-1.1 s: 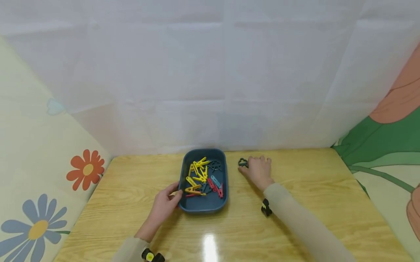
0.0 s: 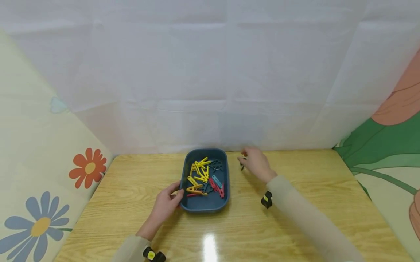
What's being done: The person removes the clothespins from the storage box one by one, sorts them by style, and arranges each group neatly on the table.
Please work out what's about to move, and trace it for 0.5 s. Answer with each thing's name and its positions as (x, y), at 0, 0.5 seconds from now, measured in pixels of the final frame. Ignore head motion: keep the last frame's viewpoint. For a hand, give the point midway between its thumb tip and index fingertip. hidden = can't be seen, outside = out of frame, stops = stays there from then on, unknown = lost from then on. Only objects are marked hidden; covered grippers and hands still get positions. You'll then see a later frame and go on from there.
right hand: (226, 156) (210, 151)

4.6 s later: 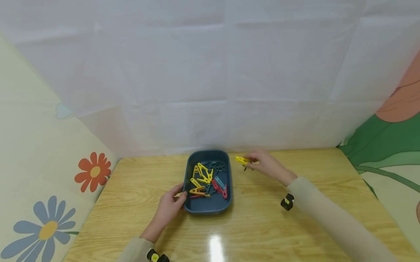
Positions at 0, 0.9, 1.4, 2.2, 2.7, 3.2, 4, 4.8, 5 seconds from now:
yellow clothespin: (243, 160) (253, 176) (252, 178) (251, 178) (250, 179) (250, 179) hidden hidden hidden
right hand: (230, 162) (240, 179) (238, 181) (236, 181) (235, 174) (224, 165) (201, 161) (194, 171) (194, 172)

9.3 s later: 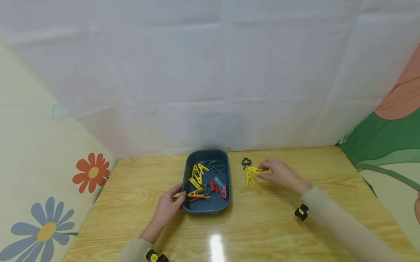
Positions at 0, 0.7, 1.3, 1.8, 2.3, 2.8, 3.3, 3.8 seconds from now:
yellow clothespin: (256, 170) (261, 175) (260, 176) (259, 176) (259, 175) (259, 180) (259, 180) hidden
right hand: (244, 172) (248, 178) (246, 177) (246, 177) (246, 175) (240, 167) (223, 159) (204, 157)

